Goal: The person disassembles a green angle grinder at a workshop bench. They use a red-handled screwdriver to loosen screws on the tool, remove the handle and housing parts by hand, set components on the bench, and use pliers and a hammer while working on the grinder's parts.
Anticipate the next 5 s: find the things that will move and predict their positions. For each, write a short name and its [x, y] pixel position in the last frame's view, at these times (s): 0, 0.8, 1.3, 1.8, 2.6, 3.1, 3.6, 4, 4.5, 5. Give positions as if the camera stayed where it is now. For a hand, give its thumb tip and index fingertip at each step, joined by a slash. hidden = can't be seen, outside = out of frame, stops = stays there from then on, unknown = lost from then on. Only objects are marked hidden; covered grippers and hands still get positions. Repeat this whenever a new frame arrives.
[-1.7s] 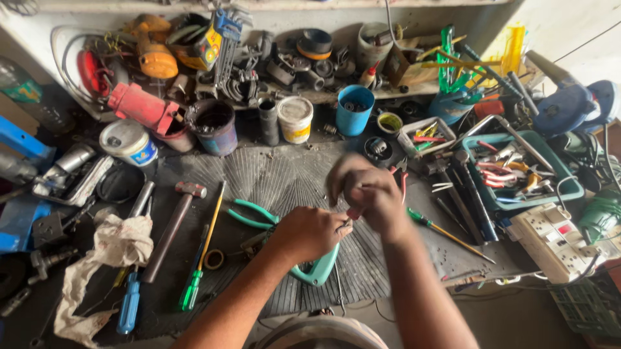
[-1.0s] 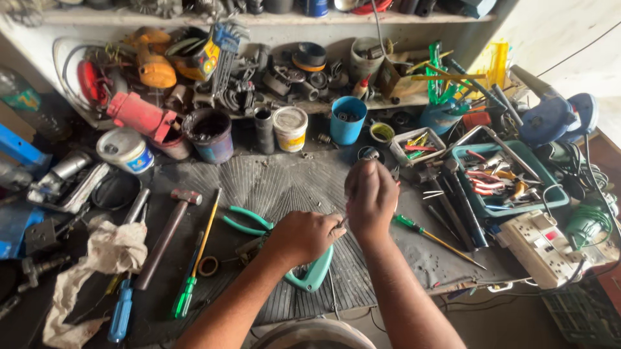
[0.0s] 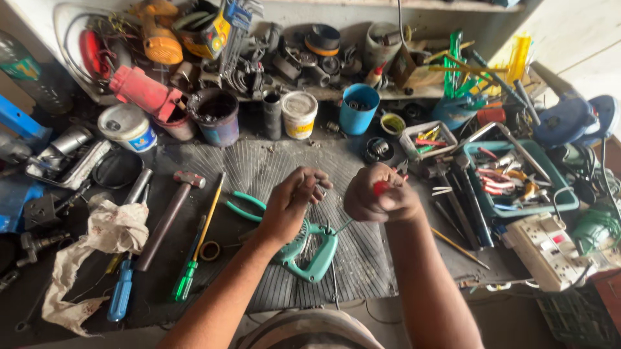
green angle grinder: [302, 244] [304, 245] [308, 239] [311, 239] [314, 238] [313, 237] [313, 237] [314, 238] [314, 238] [313, 243]
red-handled screwdriver: [366, 205] [366, 206] [368, 213] [369, 206] hidden hidden hidden [397, 224] [381, 218] [367, 211]
right hand: [384, 193]/[381, 202] [379, 170]/[370, 183] [405, 182]/[381, 201] [396, 172]/[373, 197] [385, 198]/[392, 215] [385, 196]/[382, 208] [386, 191]/[389, 204] [382, 191]/[387, 212] [397, 205]/[390, 224] [393, 177]/[378, 206]

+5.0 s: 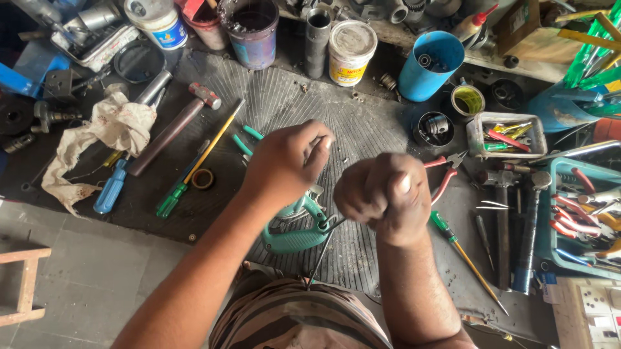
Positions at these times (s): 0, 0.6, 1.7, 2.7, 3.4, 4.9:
red-handled screwdriver: [357, 207] hidden hidden hidden hidden [333, 176]
left hand: [327, 144]/[325, 140] [321, 146]/[308, 145] [323, 148]/[309, 148] [325, 149]/[310, 149] [338, 161]/[330, 152] [341, 203]/[320, 199]
right hand: [406, 179]/[378, 204] [309, 301]/[311, 289] [338, 289]/[332, 283] [336, 263]/[330, 264] [348, 235]/[339, 239] [355, 111]/[351, 140]

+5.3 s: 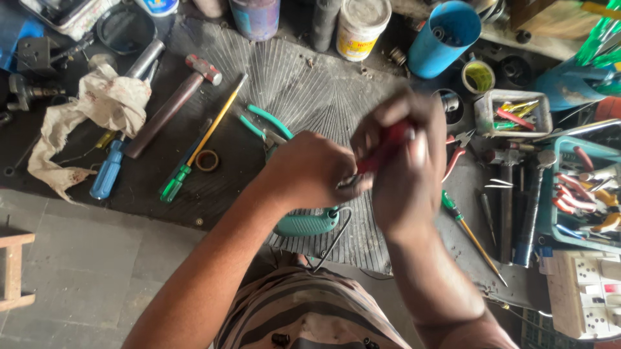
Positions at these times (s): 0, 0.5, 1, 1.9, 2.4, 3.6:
green angle grinder: [304, 204] [297, 181] [288, 176] [286, 175] [280, 176] [284, 189]
red-handled screwdriver: [379, 152] [372, 221] [374, 217] [369, 199] [363, 198] hidden
left hand: [367, 188]/[335, 182] [343, 223]/[355, 212] [405, 231]/[388, 187] [392, 204]/[399, 199] [383, 190]/[376, 188] [379, 231]/[373, 238]
right hand: [414, 130]/[388, 127] [354, 242]/[354, 202] [336, 214]/[360, 184] [340, 200]/[345, 181] [340, 224]/[345, 197] [330, 239]/[328, 231]

